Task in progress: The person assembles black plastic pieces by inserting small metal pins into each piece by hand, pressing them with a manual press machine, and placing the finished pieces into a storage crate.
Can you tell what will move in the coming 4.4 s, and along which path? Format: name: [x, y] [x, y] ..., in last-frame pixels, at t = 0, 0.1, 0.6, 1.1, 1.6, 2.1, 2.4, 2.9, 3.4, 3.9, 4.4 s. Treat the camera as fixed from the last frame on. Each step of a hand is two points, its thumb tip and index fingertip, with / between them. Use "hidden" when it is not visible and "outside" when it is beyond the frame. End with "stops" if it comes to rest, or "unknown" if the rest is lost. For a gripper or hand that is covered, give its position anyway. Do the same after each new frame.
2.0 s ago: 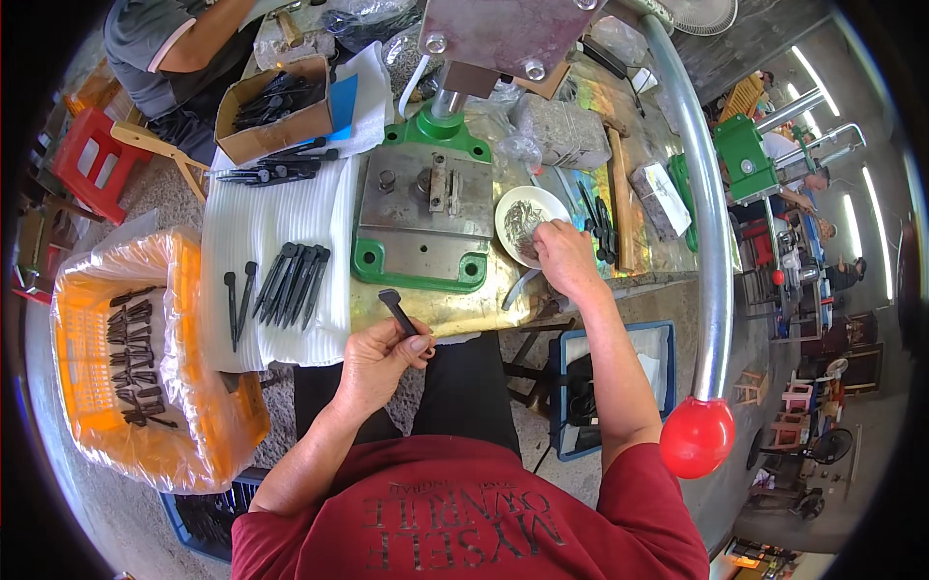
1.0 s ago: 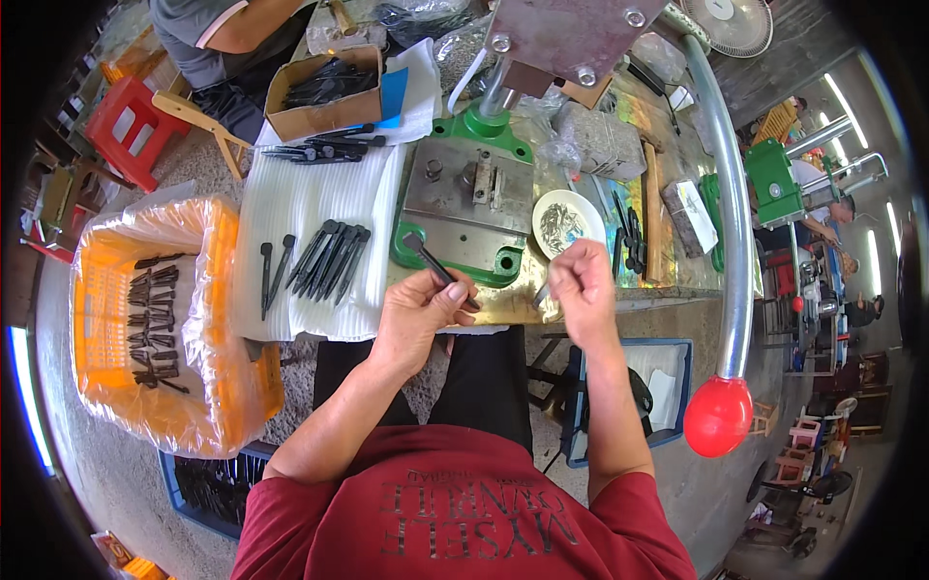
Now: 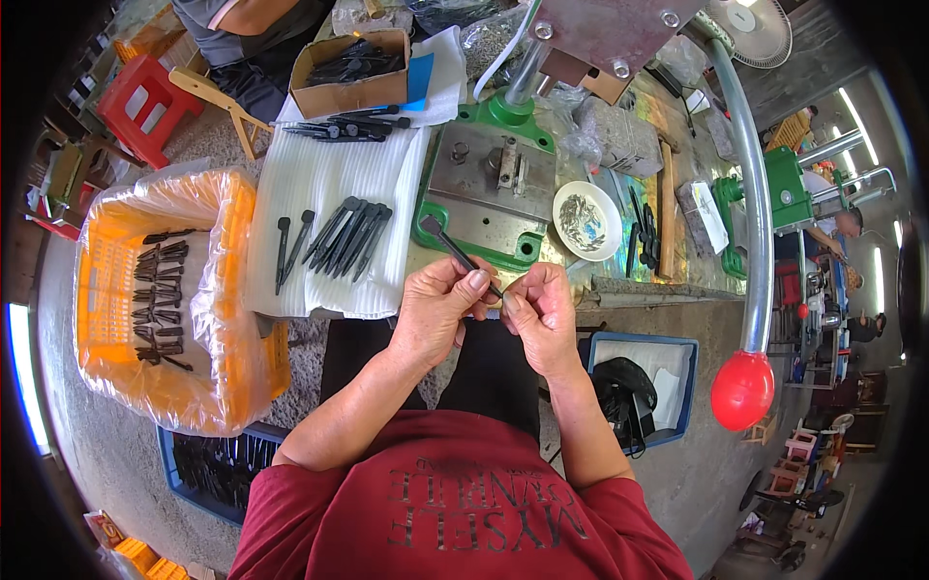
black plastic piece: [460, 255] [459, 256] [458, 255] [457, 260] [453, 261] [451, 257] [453, 257] [457, 261] [447, 256] [483, 275] [473, 272]
right hand: [510, 296]/[525, 280] [510, 295]/[524, 280] [507, 293]/[523, 278] [509, 291]/[525, 283] [509, 285]/[520, 272] [505, 284]/[520, 265] [503, 286]/[519, 269] [506, 286]/[522, 276] [504, 284]/[503, 282] [507, 278]/[517, 265] [513, 276]/[507, 274]

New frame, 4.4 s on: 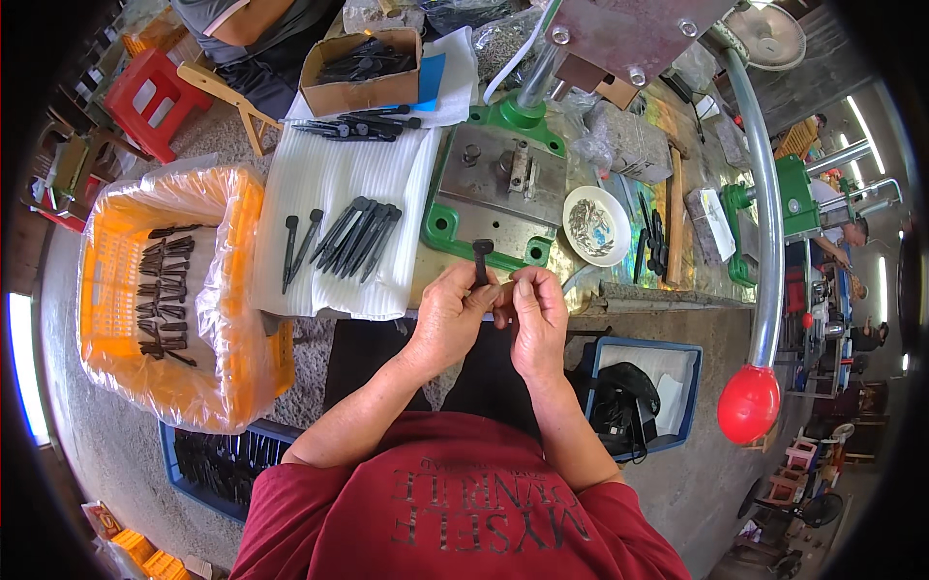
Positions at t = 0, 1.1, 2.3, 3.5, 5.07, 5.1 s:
black plastic piece: [482, 275] [455, 259] [459, 256] [497, 128] [522, 145] [525, 146]
left hand: [491, 287]/[491, 281] [467, 265]/[480, 260] [479, 270]/[484, 264] [506, 143]/[508, 140] [520, 155]/[518, 144] [523, 158]/[523, 145]
right hand: [523, 280]/[517, 279] [517, 294]/[511, 302] [513, 282]/[508, 297] [539, 302]/[525, 313] [537, 93]/[547, 81] [535, 90]/[544, 79]

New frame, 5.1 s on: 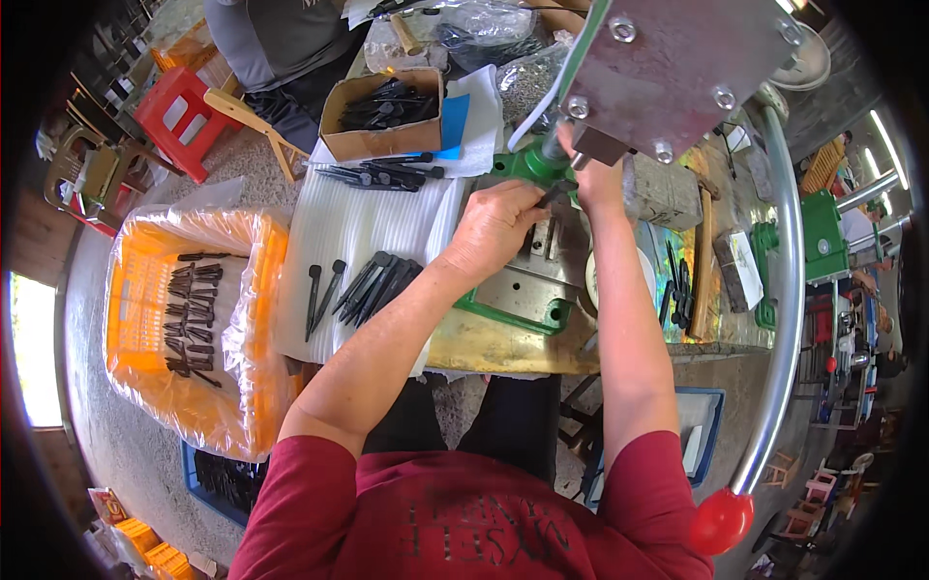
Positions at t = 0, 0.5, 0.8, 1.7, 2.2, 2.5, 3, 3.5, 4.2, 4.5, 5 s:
black plastic piece: [546, 200] [544, 198] [548, 219] [535, 227] [539, 220] [539, 217] [546, 218] stops
press lever with red knob: [791, 302] [791, 302] [791, 302] [791, 302] [762, 377] [775, 391] [775, 399] [792, 409] [703, 293] [759, 359] [742, 332]
left hand: [544, 213]/[543, 200] [538, 215]/[537, 200] [539, 234]/[538, 219] [533, 245]/[532, 229] [535, 236]/[532, 223] stops
right hand: [557, 136]/[567, 122] [546, 121]/[550, 116] [554, 130]/[563, 121] [622, 210]/[634, 186] [726, 562]/[743, 490] [666, 559]/[689, 523] [699, 563]/[697, 521] [745, 559]/[715, 539] [594, 397]/[608, 410] [653, 495]/[661, 494] [616, 437]/[627, 445]

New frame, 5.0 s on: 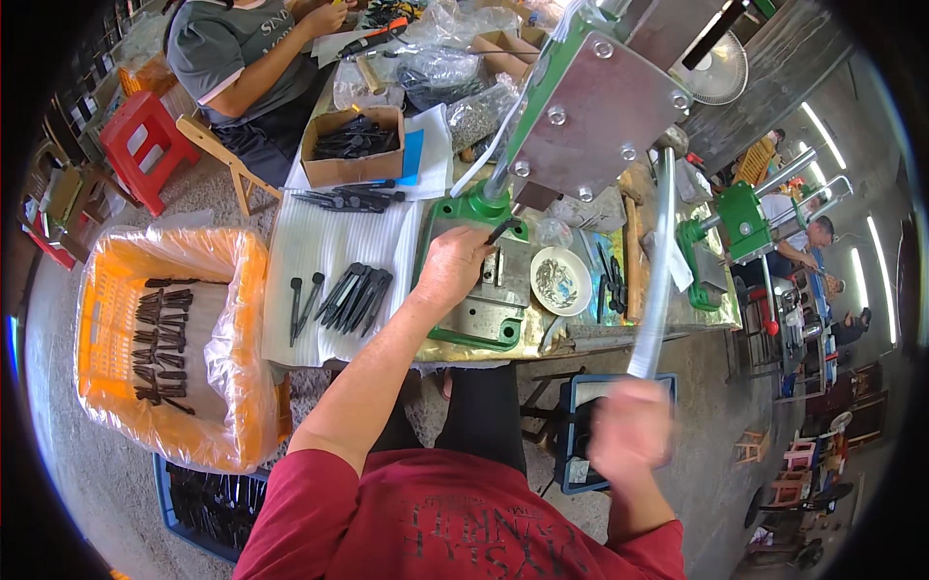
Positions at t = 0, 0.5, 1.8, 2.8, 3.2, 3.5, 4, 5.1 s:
black plastic piece: [496, 233] [495, 231] [381, 245] [354, 289] hidden hidden hidden hidden
black plastic piece: hidden hidden hidden hidden hidden hidden [316, 195] [475, 345]
press lever with red knob: [662, 275] [652, 271] [697, 299] stops
left hand: [494, 245]/[491, 235] [493, 246]/[491, 234] [399, 253]/[406, 249] [369, 314]/[356, 299] [366, 306]/[350, 292] [338, 226]/[334, 213] [321, 214]/[332, 205] [489, 363]/[494, 357]
right hand: [582, 384]/[593, 388] [585, 399]/[596, 398] [547, 380]/[532, 376] [531, 381]/[521, 378] [525, 379]/[517, 376] [518, 376]/[510, 375] [508, 375]/[501, 373] [490, 377]/[480, 379]

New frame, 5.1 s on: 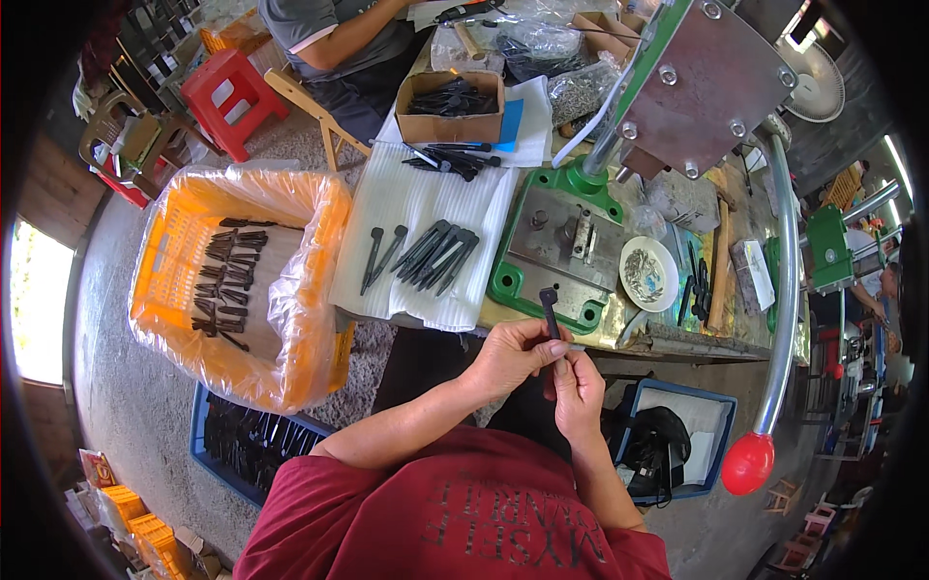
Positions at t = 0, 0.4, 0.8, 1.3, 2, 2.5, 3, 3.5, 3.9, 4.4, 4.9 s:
black plastic piece: [552, 322] [532, 318] [528, 316] [525, 318] [525, 323] [525, 326] [528, 309] [535, 289] [530, 290] [536, 296] [531, 285]
small metal pin: hidden hidden hidden hidden hidden hidden [655, 282] [576, 332] [559, 336] [562, 334] [568, 321]
left hand: [562, 344]/[569, 338] [544, 335]/[551, 333] [539, 331]/[544, 332] [536, 332]/[541, 333] [537, 336]/[540, 338] [536, 339]/[540, 340] [540, 321]/[544, 320] [543, 297]/[551, 295] [540, 300]/[547, 298] [546, 308]/[551, 306] [546, 296]/[549, 293]
right hand: [560, 358]/[550, 359] [594, 356]/[592, 352] [663, 300]/[666, 298] [649, 291]/[649, 288] [655, 285]/[655, 283] [654, 291]/[652, 285] [656, 287]/[660, 282] [583, 329]/[598, 315] [567, 334]/[585, 318] [566, 333]/[585, 322] [574, 323]/[586, 314]

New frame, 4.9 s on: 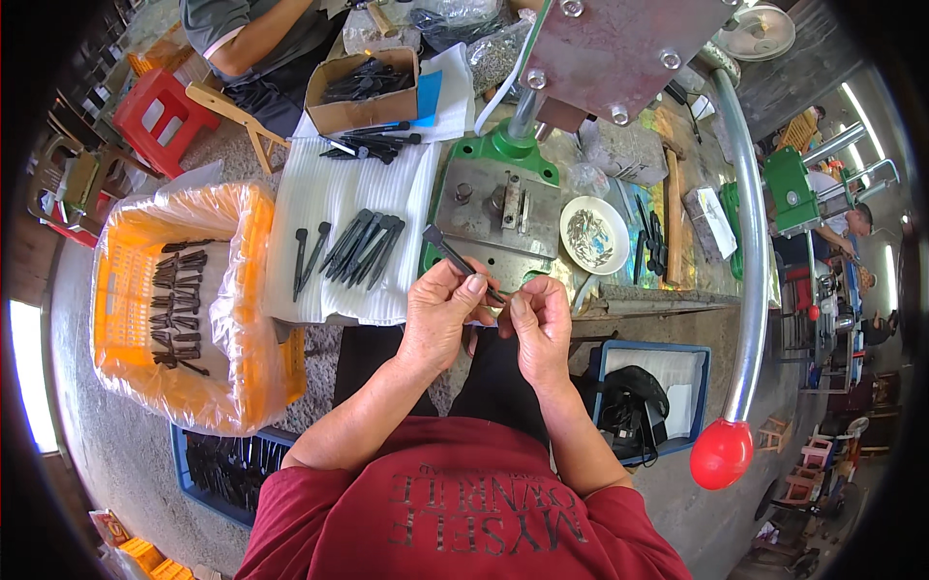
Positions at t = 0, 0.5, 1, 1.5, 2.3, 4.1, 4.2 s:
black plastic piece: [463, 265] [474, 168] [489, 167] [513, 170] stops
press lever with red knob: [755, 258] [755, 258] [755, 258] [755, 258] [768, 250] [756, 239] [754, 234]
left hand: [480, 275]/[484, 271] [486, 181]/[488, 176] [497, 177]/[498, 176] [507, 180]/[505, 174] [518, 186]/[509, 177] stops
right hand: [517, 299]/[529, 288] [538, 313]/[539, 307] [539, 319]/[540, 316] [562, 319]/[561, 314] [710, 519]/[740, 430] [673, 410]/[693, 409] [665, 410]/[685, 408]

